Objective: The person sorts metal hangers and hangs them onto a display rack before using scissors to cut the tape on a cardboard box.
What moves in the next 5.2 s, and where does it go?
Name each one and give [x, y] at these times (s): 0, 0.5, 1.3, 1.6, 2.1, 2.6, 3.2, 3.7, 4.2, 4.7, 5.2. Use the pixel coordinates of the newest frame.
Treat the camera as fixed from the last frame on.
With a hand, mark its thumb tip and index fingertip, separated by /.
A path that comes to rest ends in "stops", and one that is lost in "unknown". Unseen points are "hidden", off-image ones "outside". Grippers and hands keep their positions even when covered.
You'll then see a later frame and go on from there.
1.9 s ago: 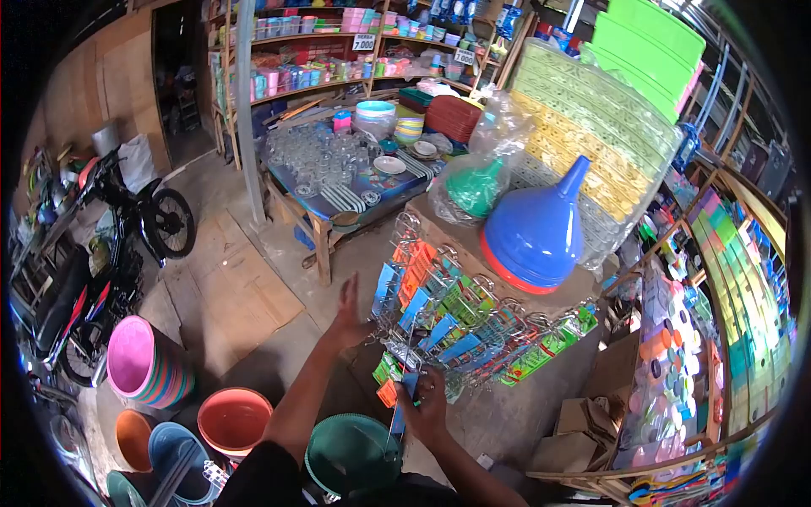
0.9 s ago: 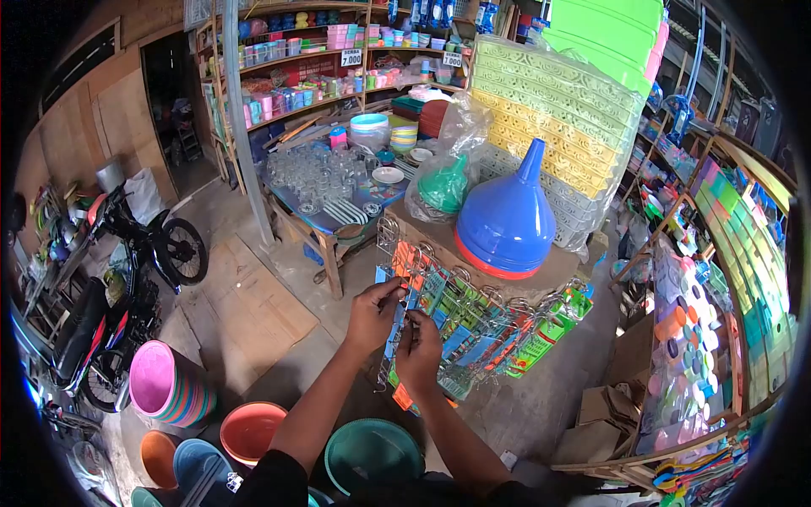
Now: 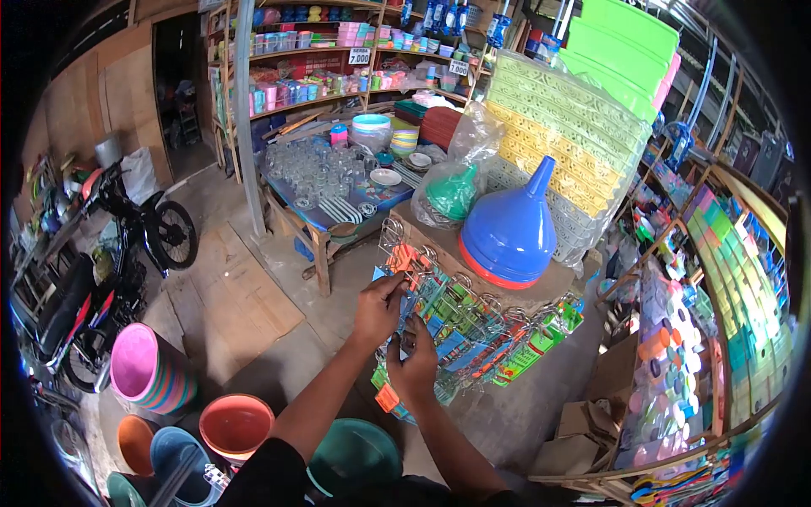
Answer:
metal hook hanger with blue label: hidden hidden hidden hidden [224, 498] [241, 500] [237, 506] [227, 500] [272, 452] [357, 418] [408, 366]
metal hook hanger with blue label: hidden hidden hidden hidden [222, 502] [236, 503] outside [222, 501] [262, 455] [308, 419] [336, 408]
metal hook hanger with blue label: hidden hidden hidden hidden [227, 497] [243, 494] stops
metal hook hanger with blue label: hidden hidden hidden hidden [227, 498] [242, 496] stops
left hand: [402, 287]/[403, 274] [404, 287]/[406, 273] [384, 312]/[387, 291] [323, 372]/[321, 358] [273, 493]/[270, 488] outside outside outside [292, 477]/[284, 468] [330, 442]/[327, 441] [349, 427]/[347, 425]
right hand: [395, 341]/[412, 321] [391, 353]/[408, 332] [382, 370]/[394, 350] [336, 419]/[339, 402] [281, 484]/[279, 482] [263, 505]/[262, 494] outside/[261, 497] [252, 504]/[253, 502] [284, 459]/[280, 453] [360, 424]/[362, 418] [403, 374]/[407, 367]

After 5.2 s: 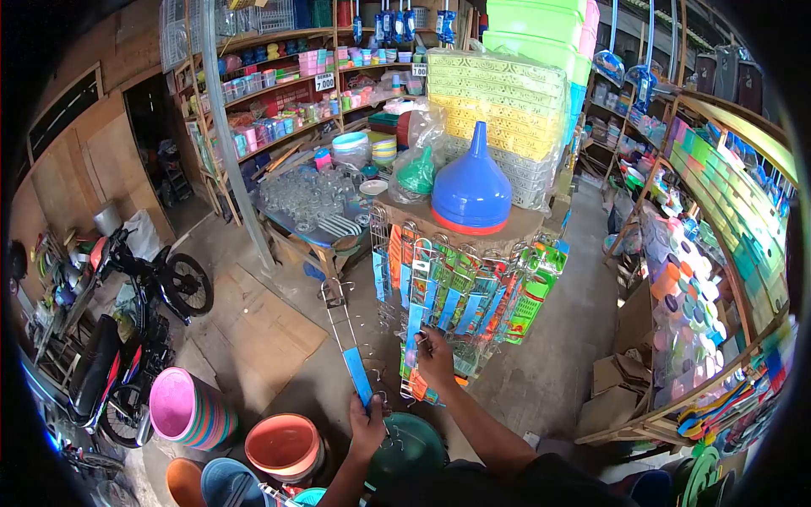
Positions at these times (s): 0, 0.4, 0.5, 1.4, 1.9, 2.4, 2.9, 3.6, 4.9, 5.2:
metal hook hanger with blue label: [414, 326] [420, 323] [423, 319] [422, 304] [422, 305] [409, 304] [410, 306] [416, 302] [426, 301] [426, 301]
metal hook hanger with blue label: [359, 375] [362, 369] [364, 370] [360, 381] [361, 382] [366, 362] [381, 359] [372, 352] [364, 366] [397, 376]
left hand: [376, 396]/[374, 396] [378, 393]/[377, 391] [378, 392]/[378, 392] [374, 405]/[372, 404] [376, 404]/[375, 406] [398, 372]/[384, 370] [420, 365]/[407, 367] [408, 352]/[404, 356] [397, 375]/[394, 374] [414, 400]/[415, 396]
right hand: [415, 339]/[417, 333] [420, 330]/[424, 325] [422, 329]/[425, 324] [420, 317]/[423, 317] [418, 332]/[422, 323] [429, 277]/[414, 266] [430, 269]/[427, 261] [431, 259]/[430, 253] [418, 330]/[411, 313] [416, 306]/[426, 261]

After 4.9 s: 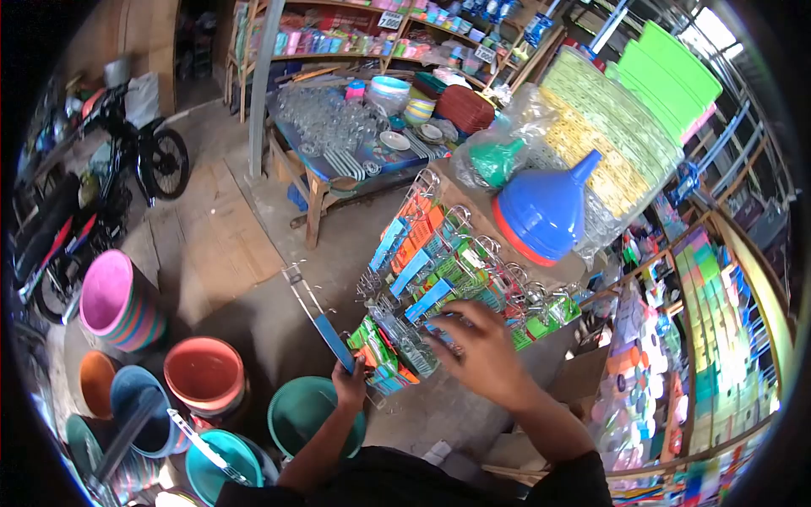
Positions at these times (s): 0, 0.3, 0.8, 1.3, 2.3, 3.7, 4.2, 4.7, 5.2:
metal hook hanger with blue label: [335, 342] [366, 366] [428, 349] [444, 325] [447, 318] stops
left hand: [361, 358]/[358, 356] [375, 395]/[376, 392] [418, 376]/[415, 372] [431, 350]/[422, 332] [431, 344]/[421, 324] [437, 341]/[429, 315] [433, 347]/[428, 317] [436, 344]/[422, 315] [411, 366]/[401, 348]
right hand: [436, 344]/[437, 322] [457, 323]/[488, 274] [526, 299]/[520, 287] [522, 278]/[521, 272] [529, 281]/[532, 271] [526, 288]/[529, 272] [526, 287]/[522, 270] [525, 295]/[525, 274] [464, 357]/[463, 341]

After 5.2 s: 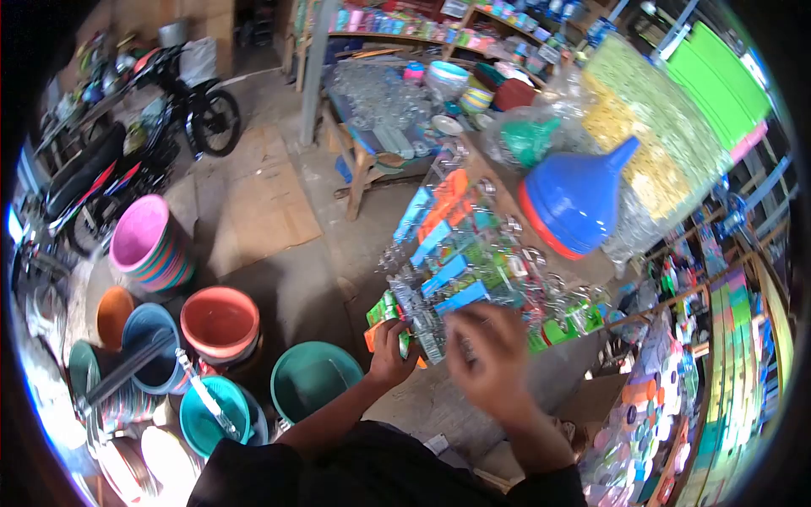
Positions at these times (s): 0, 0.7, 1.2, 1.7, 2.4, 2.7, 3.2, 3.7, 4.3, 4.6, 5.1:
metal hook hanger with blue label: [210, 402] [210, 402] [210, 402] [205, 398] [189, 372] [269, 364] [397, 394] [426, 393] [476, 385] [483, 376] [498, 355]
metal hook hanger with blue label: [208, 399] [208, 399] [208, 399] [206, 399] [189, 372] [268, 363] [377, 374] [397, 360] [427, 342] [426, 338] [392, 334]
left hand: [414, 345]/[406, 322] [231, 452]/[222, 445] [215, 456]/[211, 455] [221, 458]/[213, 455] [209, 407]/[195, 394] [274, 407]/[261, 387] [369, 414]/[364, 395] [382, 399]/[385, 379] [423, 386]/[425, 368] [427, 374]/[426, 360] [398, 365]/[391, 353]
right hand: [455, 336]/[456, 317] [243, 430]/[243, 425] [224, 415]/[228, 402] [207, 404]/[209, 403] [188, 392]/[192, 387] [258, 385]/[262, 371] [405, 389]/[401, 388] [480, 382]/[515, 348] [556, 378]/[570, 338] [569, 369]/[564, 343] [557, 301]/[552, 291]

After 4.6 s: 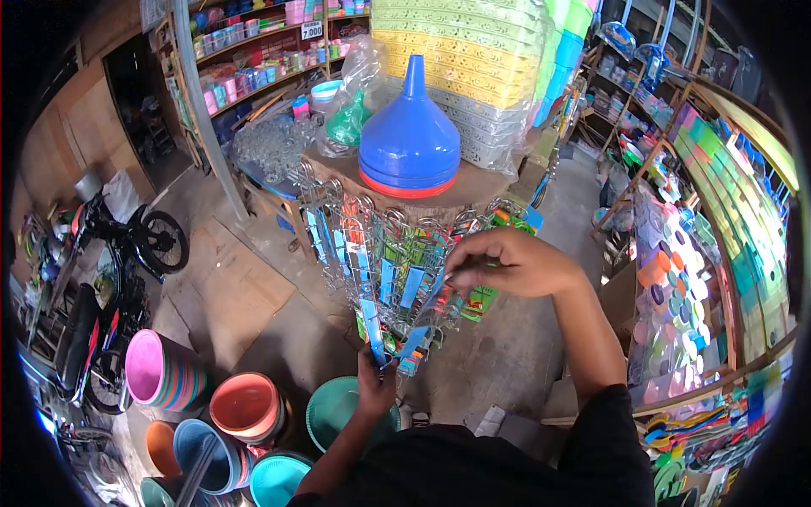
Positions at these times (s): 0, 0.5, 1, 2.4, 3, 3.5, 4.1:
metal hook hanger with blue label: [414, 340] [401, 316] [392, 300] [401, 303] [405, 294] stops
metal hook hanger with blue label: [373, 330] [359, 341] [350, 338] [365, 333] [370, 327] [369, 328] [361, 335]
left hand: [391, 360]/[383, 348] [378, 364]/[366, 357] [380, 354]/[363, 350] [396, 343]/[387, 343] [403, 332]/[391, 337] [399, 328]/[391, 333] [393, 338]/[381, 340]
right hand: [462, 297]/[446, 276] [425, 241]/[419, 234] [417, 240]/[412, 229] [431, 218]/[431, 216] [439, 225]/[432, 214] [430, 222]/[425, 214] [439, 225]/[431, 214]

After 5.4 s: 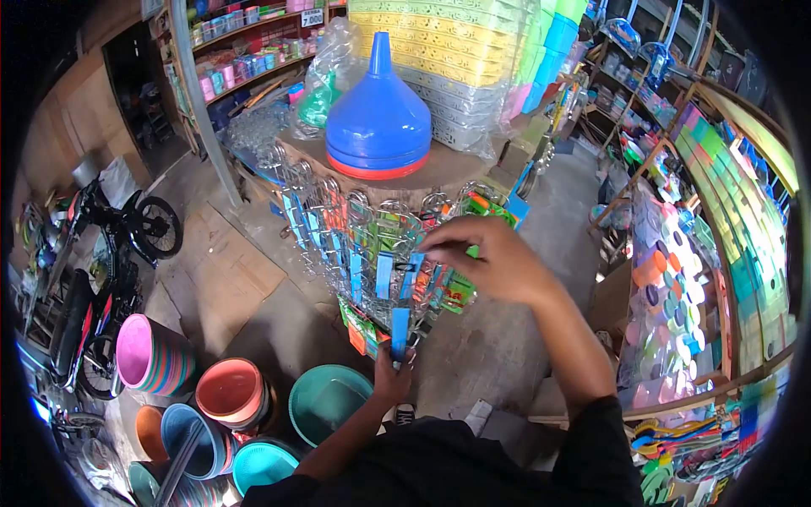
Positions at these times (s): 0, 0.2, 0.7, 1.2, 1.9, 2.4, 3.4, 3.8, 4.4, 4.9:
metal hook hanger with blue label: [400, 332] [421, 320] [420, 298] [412, 287] [419, 280] [416, 275] [398, 270] [386, 280] hidden hidden
left hand: [412, 353]/[397, 344] [426, 341]/[410, 330] [414, 333]/[401, 326] [400, 336]/[401, 334] [403, 329]/[403, 322] [398, 322]/[404, 317] [404, 347]/[401, 340] [361, 400]/[365, 397] outside outside
right hand: [435, 264]/[423, 239] [454, 227]/[445, 216] [454, 217]/[448, 207] [454, 210]/[449, 201] [450, 198]/[444, 190] [443, 195]/[438, 187] [448, 197]/[440, 190] [374, 341]/[366, 333] [386, 417]/[385, 412] [289, 477]/[288, 473]

